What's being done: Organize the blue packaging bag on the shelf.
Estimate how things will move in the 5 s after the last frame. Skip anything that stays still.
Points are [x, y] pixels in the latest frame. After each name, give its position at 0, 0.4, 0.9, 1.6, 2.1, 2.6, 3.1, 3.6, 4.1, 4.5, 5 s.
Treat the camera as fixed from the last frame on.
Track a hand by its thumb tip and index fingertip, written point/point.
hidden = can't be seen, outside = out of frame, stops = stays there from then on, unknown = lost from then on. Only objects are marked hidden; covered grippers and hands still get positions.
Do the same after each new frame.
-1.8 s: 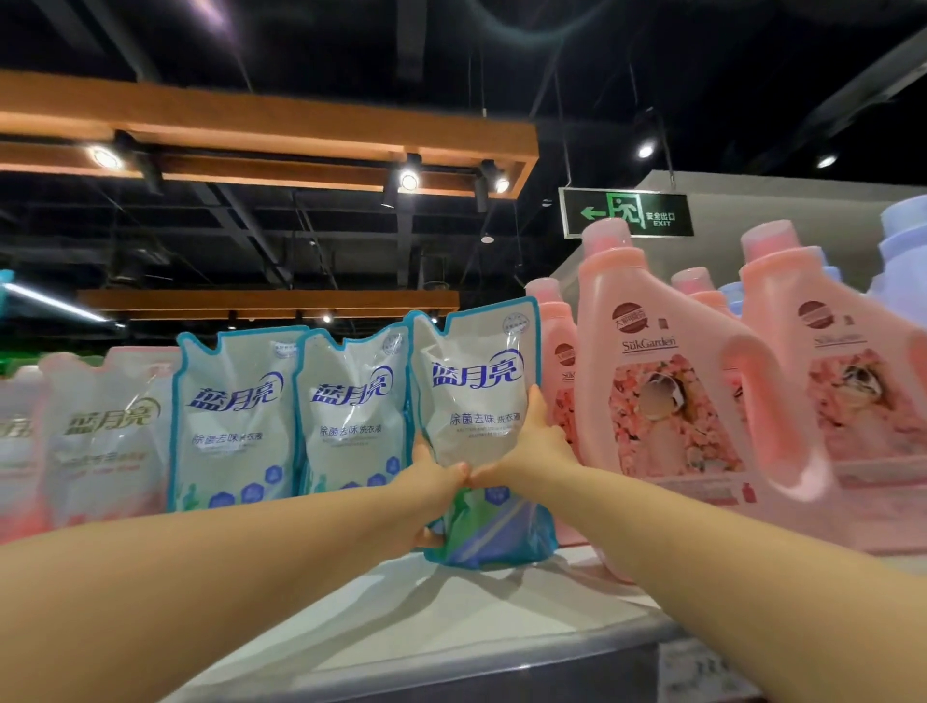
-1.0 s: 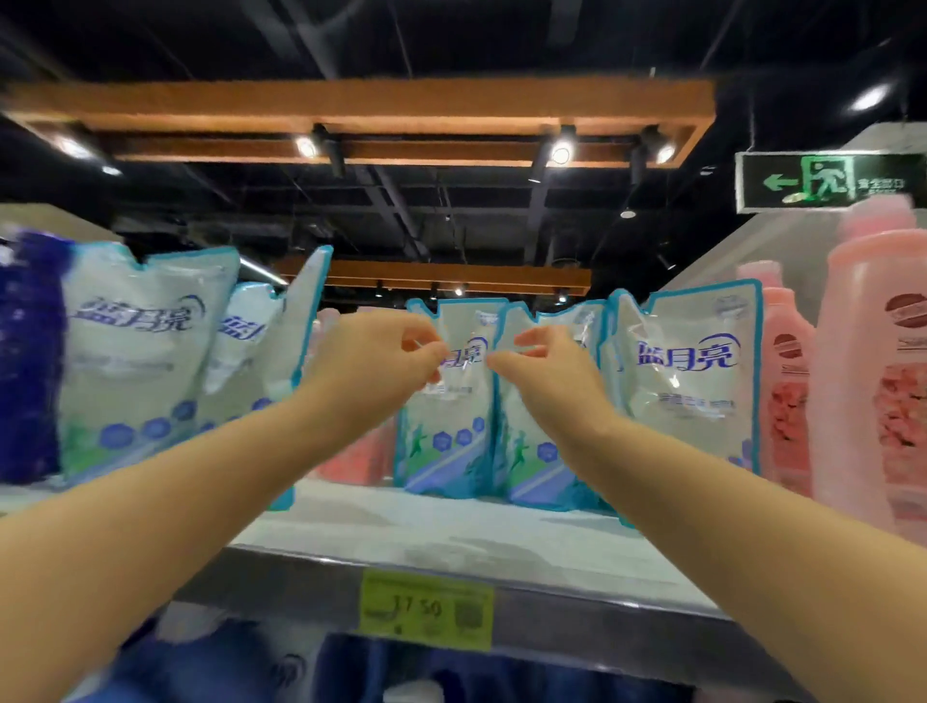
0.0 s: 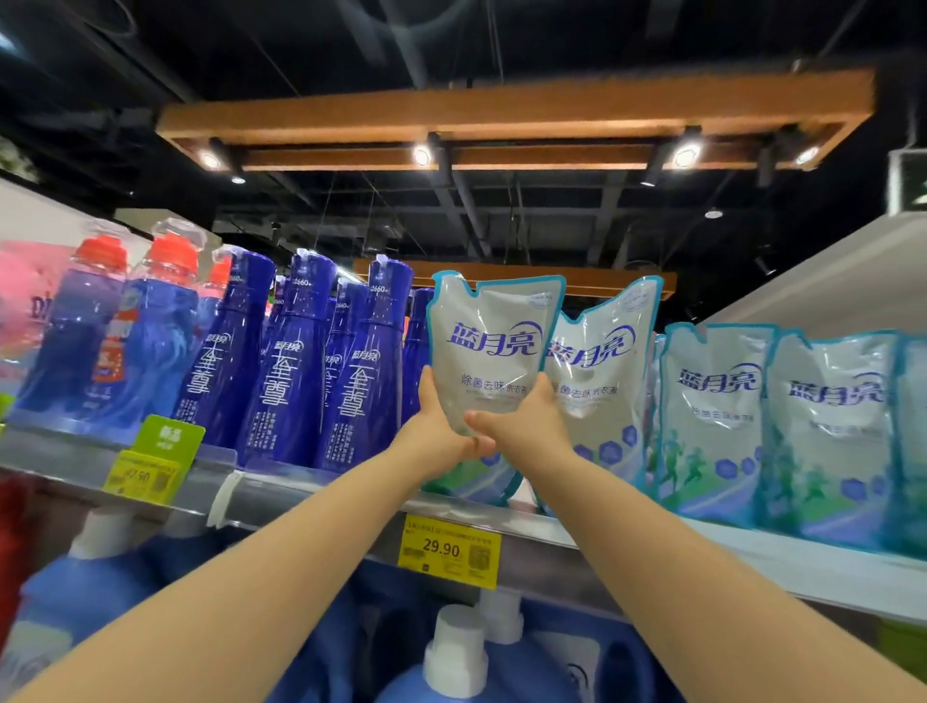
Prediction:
blue-edged detergent pouch: [601, 391] [601, 391] [614, 407] [826, 426] [864, 440] [882, 442] [890, 443] [851, 442] [873, 441] [880, 441] [883, 434]
blue-edged detergent pouch: [490, 384] [488, 389] [502, 389] [519, 393] [526, 385] stops
left hand: [497, 439]/[421, 363] [494, 440]/[448, 375] [493, 441]/[460, 387] [525, 448]/[470, 389] [633, 347]/[612, 309] [875, 436]/[803, 378] [914, 484]/[795, 412] [870, 482]/[768, 413] [888, 483]/[785, 404] [887, 451]/[822, 432] [671, 345]/[658, 344]
right hand: [461, 414]/[521, 376] [552, 399]/[596, 348] [581, 412]/[610, 399] [815, 436]/[835, 420] [858, 453]/[861, 438] [875, 457]/[863, 439] [908, 485]/outside [904, 485]/[914, 456] [894, 509]/outside [905, 513]/outside [757, 411]/[759, 409]

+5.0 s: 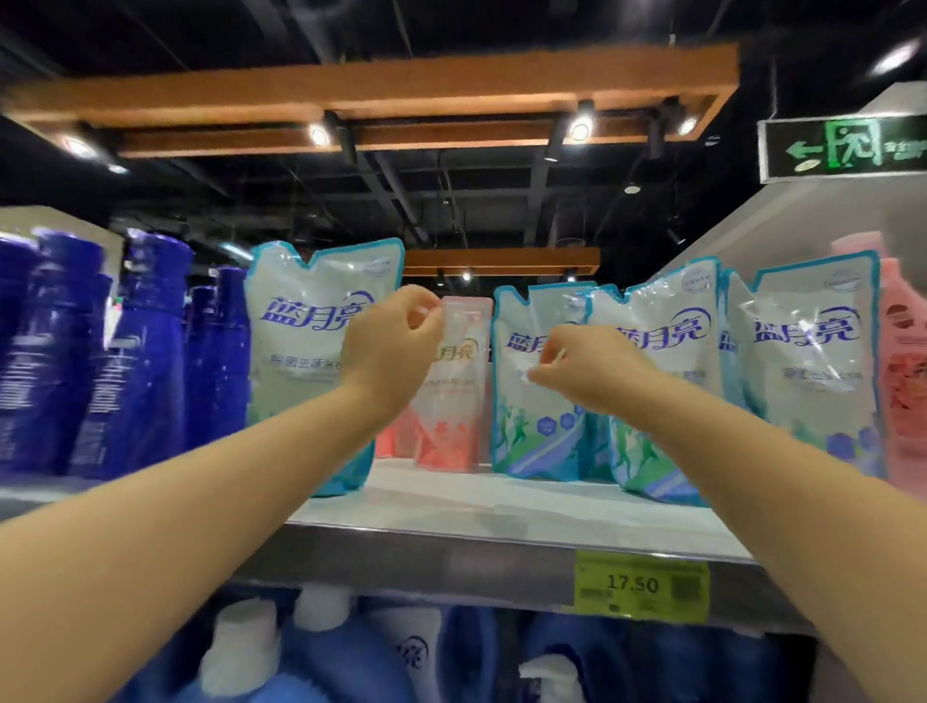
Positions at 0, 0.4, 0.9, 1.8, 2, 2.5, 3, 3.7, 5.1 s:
blue-edged detergent pouch: [319, 362] [319, 362] [365, 368] [543, 383] [541, 381] [550, 384] [552, 383] [563, 382] [561, 384]
left hand: [436, 305]/[434, 305] [317, 388]/[224, 315] [374, 420]/[340, 379] [553, 422]/[541, 417] [554, 417]/[538, 419] [558, 417]/[541, 413] [559, 433]/[534, 418] [569, 415]/[544, 415] [557, 401]/[528, 421]
right hand: [529, 365]/[541, 363] [272, 445]/[354, 330] [340, 434]/[425, 335] [579, 415]/[606, 378] [568, 430]/[604, 359] [582, 439]/[604, 362] [670, 396]/[701, 366] [699, 382]/[707, 408] [604, 259]/[605, 239]

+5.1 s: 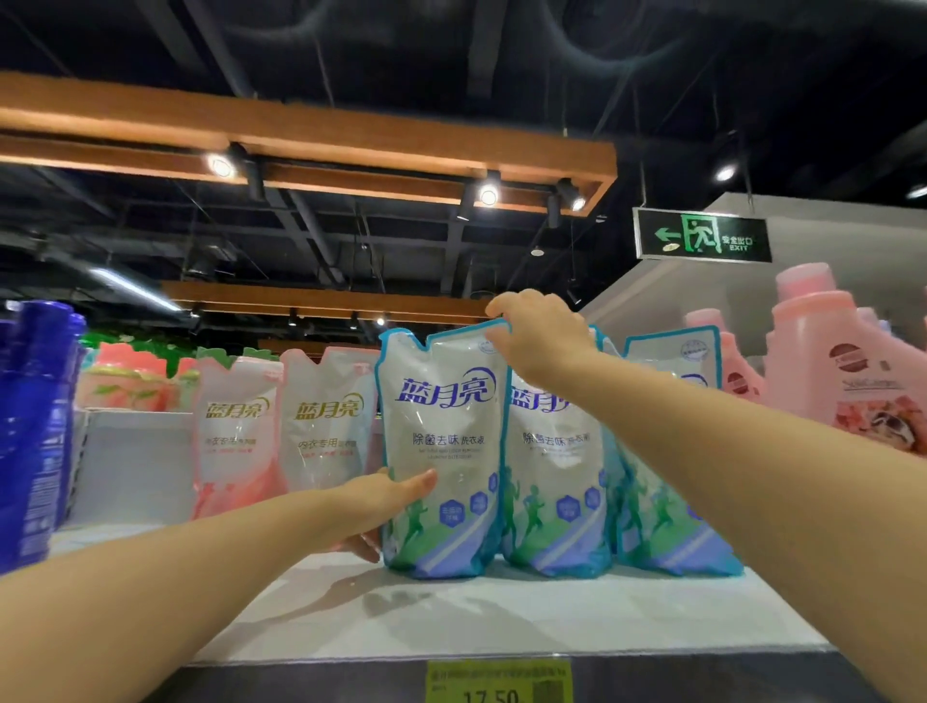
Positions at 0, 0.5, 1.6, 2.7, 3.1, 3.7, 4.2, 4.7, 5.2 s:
blue-edged detergent pouch: [558, 457] [558, 457] [558, 457] [555, 451] [562, 450] [565, 447] [568, 446] stops
blue-edged detergent pouch: [443, 446] [435, 443] [446, 449] [439, 448] [449, 448] [449, 444] [449, 444] [452, 445] [462, 445]
left hand: [435, 466]/[408, 488] [428, 465]/[410, 509] [456, 555]/[450, 492] [442, 493]/[409, 450] [453, 492]/[421, 450] [444, 489]/[421, 457] [441, 492]/[420, 461] [456, 465]/[412, 443] [451, 456]/[407, 426]
right hand: [483, 319]/[486, 298] [401, 417]/[404, 366] [424, 450]/[423, 395] [582, 423]/[607, 390] [588, 421]/[618, 388] [568, 440]/[613, 416] [578, 434]/[627, 416] [544, 462]/[562, 378] [560, 478]/[578, 411]

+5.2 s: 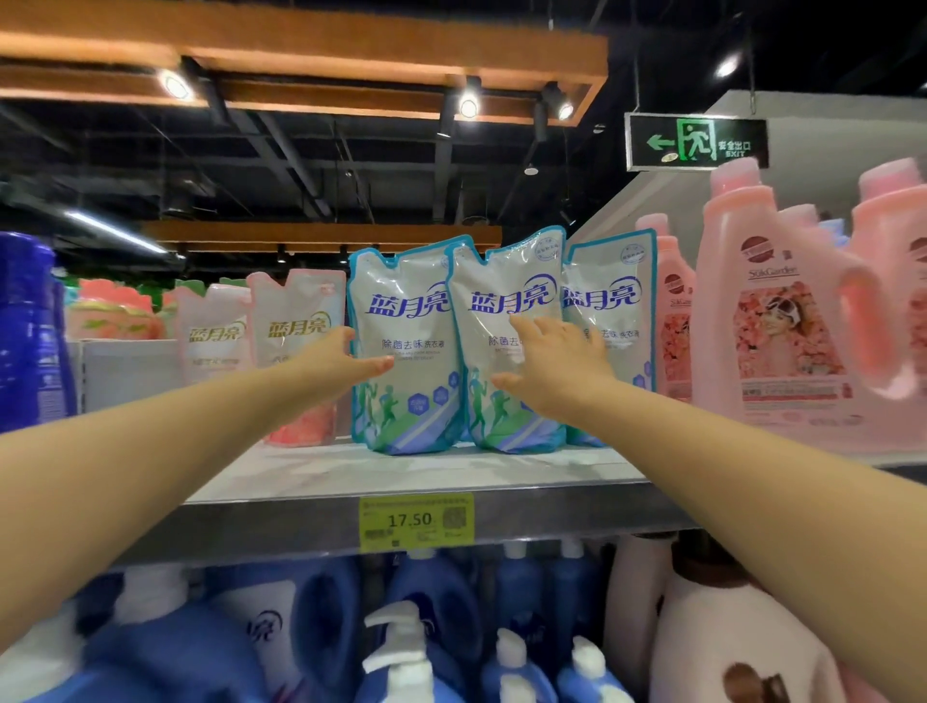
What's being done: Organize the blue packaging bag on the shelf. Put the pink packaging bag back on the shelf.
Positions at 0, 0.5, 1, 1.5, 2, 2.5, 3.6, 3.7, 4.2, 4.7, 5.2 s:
pink and white detergent pouch: hidden hidden hidden hidden hidden hidden hidden hidden hidden outside [72, 239]
left hand: [396, 353]/[361, 332] [400, 388]/[378, 348] outside unknown
right hand: [490, 367]/[512, 311] [517, 387]/[526, 353] unknown

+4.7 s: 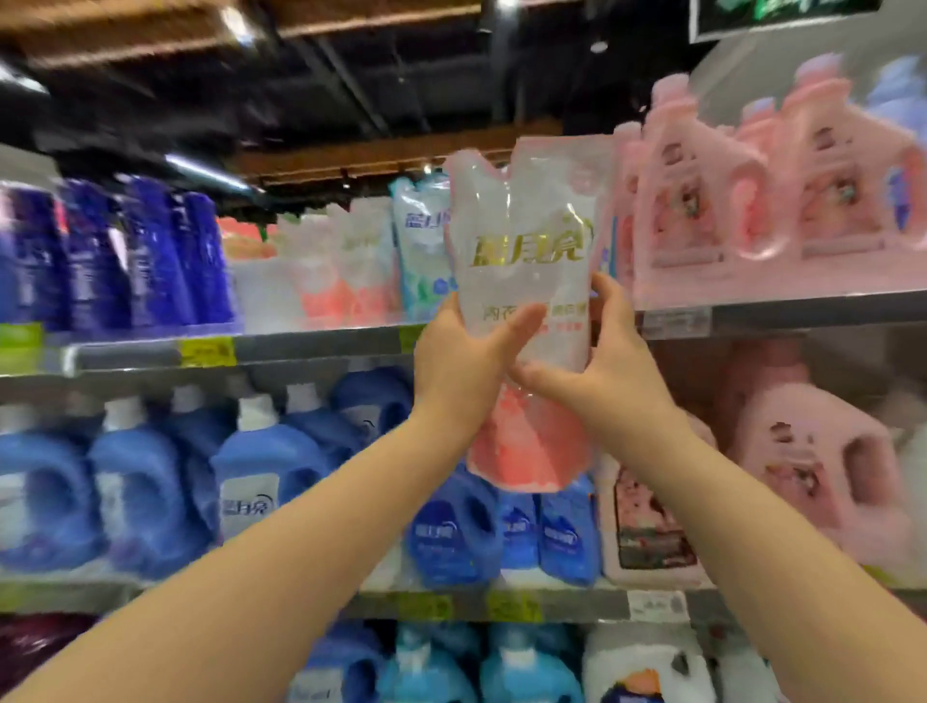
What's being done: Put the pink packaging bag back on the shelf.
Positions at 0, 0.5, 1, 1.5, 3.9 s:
pink and white detergent pouch: [530, 312] [270, 205] [260, 244] [296, 271] [302, 269]
left hand: [554, 302]/[514, 289] [274, 196]/[263, 201] [261, 263]/[264, 253] [292, 280]/[292, 279] [338, 265]/[348, 269]
right hand: [501, 357]/[568, 261] [249, 236]/[291, 164] [250, 265]/[277, 220] [287, 289]/[332, 260] [372, 288]/[385, 291]

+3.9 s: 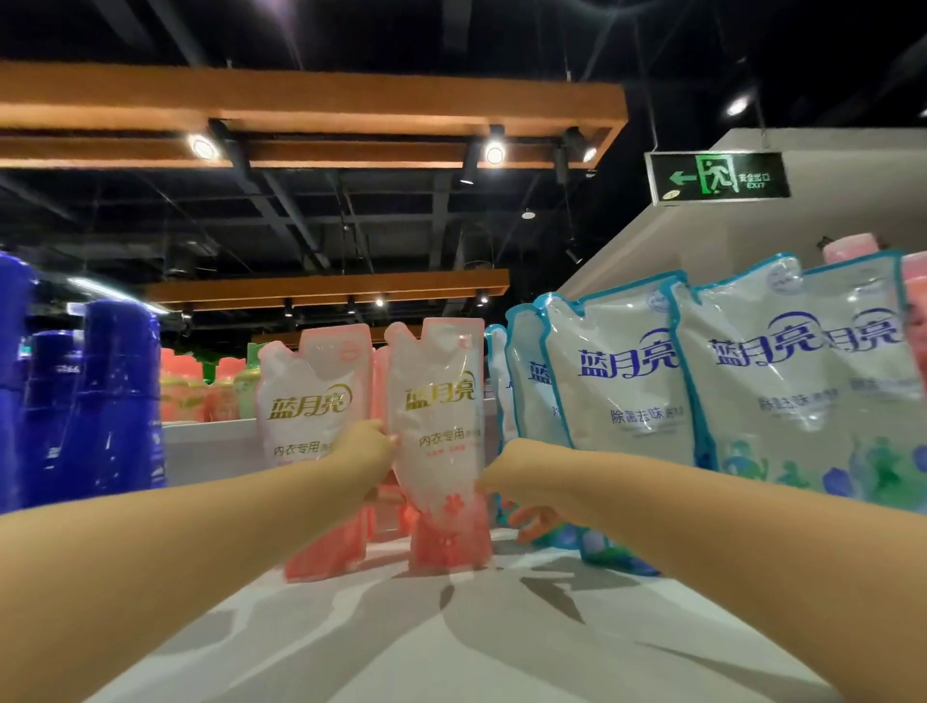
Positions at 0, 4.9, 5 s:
left hand: [396, 436]/[411, 442] [455, 466]/[416, 497] [449, 463]/[398, 477]
right hand: [482, 486]/[489, 484] [455, 476]/[466, 480] [445, 487]/[465, 492]

